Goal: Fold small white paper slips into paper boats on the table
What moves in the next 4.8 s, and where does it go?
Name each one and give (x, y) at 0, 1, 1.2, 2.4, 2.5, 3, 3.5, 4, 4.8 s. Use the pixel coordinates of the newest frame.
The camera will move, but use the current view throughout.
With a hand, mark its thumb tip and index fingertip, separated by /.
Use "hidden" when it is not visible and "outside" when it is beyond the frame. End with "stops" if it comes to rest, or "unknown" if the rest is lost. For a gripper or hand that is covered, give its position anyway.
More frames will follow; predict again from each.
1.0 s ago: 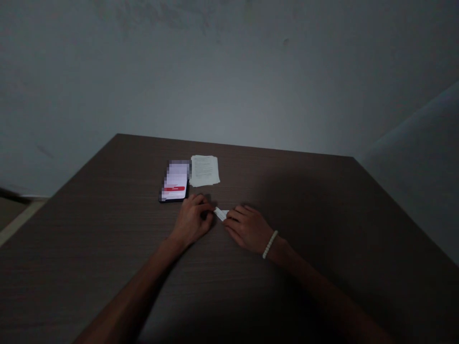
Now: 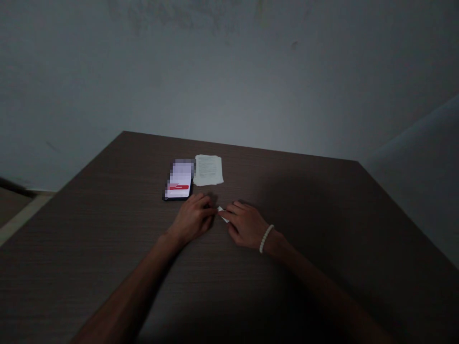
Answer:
left hand: (212, 213)/(218, 214) (224, 217)/(217, 211) (221, 212)/(216, 209) (220, 216)/(219, 212) (220, 216)/(220, 211) (220, 216)/(221, 211) (220, 216)/(221, 217) (220, 218)/(224, 217) (222, 220)/(223, 222)
right hand: (229, 226)/(219, 216) (244, 241)/(233, 236) (243, 241)/(233, 236) (233, 216)/(234, 210) (233, 215)/(234, 210) (234, 214)/(235, 216) (237, 213)/(235, 210) (240, 214)/(233, 214) (236, 215)/(231, 215)

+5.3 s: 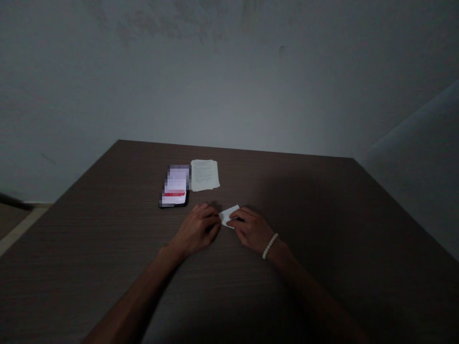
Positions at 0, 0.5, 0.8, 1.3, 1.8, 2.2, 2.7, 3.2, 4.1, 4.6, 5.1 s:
left hand: (219, 224)/(221, 227) (219, 221)/(221, 225) (219, 220)/(220, 223) (218, 220)/(221, 221) (217, 220)/(222, 221) (217, 220)/(222, 221) (217, 220)/(222, 221) (218, 222)/(222, 220) (210, 220)/(222, 220) stops
right hand: (236, 226)/(226, 228) (235, 231)/(226, 232) (235, 231)/(223, 231) (235, 231)/(223, 230) (235, 234)/(223, 229) (235, 235)/(220, 227) (236, 234)/(225, 230) (235, 234)/(224, 231) (237, 236)/(224, 228) stops

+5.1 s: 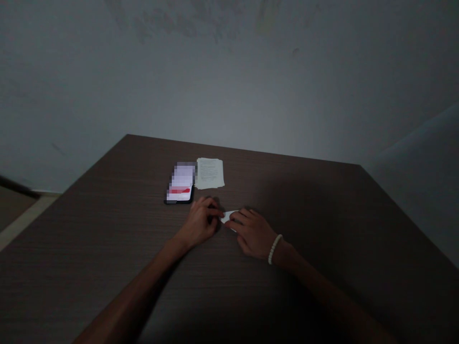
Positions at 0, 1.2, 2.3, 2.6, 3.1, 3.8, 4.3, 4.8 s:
left hand: (215, 218)/(225, 218) (224, 222)/(225, 223) (228, 227)/(231, 223) (228, 226)/(231, 221) (228, 226)/(231, 222) (230, 230)/(233, 229) (229, 233)/(232, 233) (229, 236)/(237, 230)
right hand: (239, 237)/(226, 228) (246, 224)/(239, 220) (244, 225)/(239, 219) (244, 226)/(238, 221) (242, 225)/(239, 227) (242, 224)/(240, 225) stops

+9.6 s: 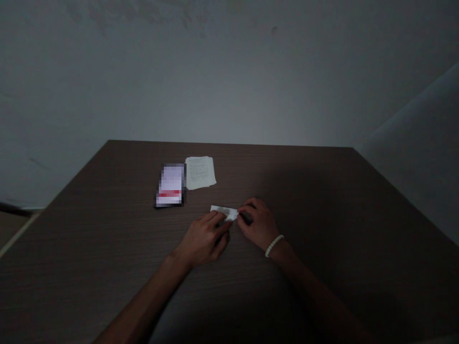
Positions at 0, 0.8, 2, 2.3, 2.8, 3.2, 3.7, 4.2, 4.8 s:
folded white paper slip: (226, 213) (226, 213) (227, 223) (227, 223) (228, 223) (229, 223) (228, 222) (228, 223) (228, 217)
left hand: (227, 234)/(233, 224) (227, 234)/(233, 225) (217, 217)/(220, 220) (215, 219)/(221, 221) (219, 227)/(222, 224) (223, 231)/(232, 220) (222, 223)/(220, 224) (223, 221)/(219, 221) (221, 221)/(223, 220)
right hand: (240, 215)/(238, 214) (241, 213)/(238, 208) (236, 216)/(235, 216) (238, 218)/(234, 219) (241, 223)/(235, 221) (239, 223)/(236, 221) (236, 222)/(235, 220) (232, 224)/(232, 217) (235, 219)/(234, 221)

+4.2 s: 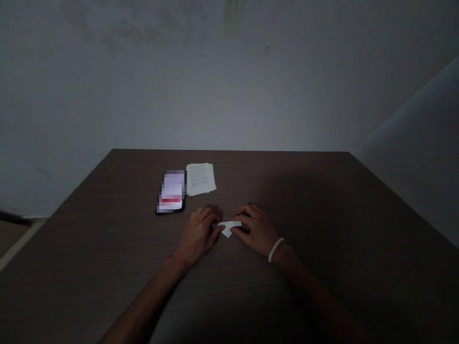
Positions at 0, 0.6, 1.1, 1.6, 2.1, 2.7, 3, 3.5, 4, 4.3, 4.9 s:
left hand: (223, 225)/(219, 226) (221, 225)/(223, 225) (224, 230)/(228, 229) (222, 229)/(226, 228) (223, 229)/(226, 228) (221, 231)/(224, 230) (223, 232)/(226, 231) (225, 235)/(231, 235) (227, 235)/(230, 236) (228, 238)/(232, 240) (231, 237)/(236, 238)
right hand: (232, 229)/(232, 222) (235, 223)/(234, 226) (235, 226)/(231, 229) (244, 221)/(239, 222) (241, 224)/(235, 225) (235, 227)/(231, 229) (238, 227)/(231, 227) (233, 230)/(232, 226) (232, 228)/(232, 224) (234, 225)/(232, 226) (236, 228)/(232, 226)

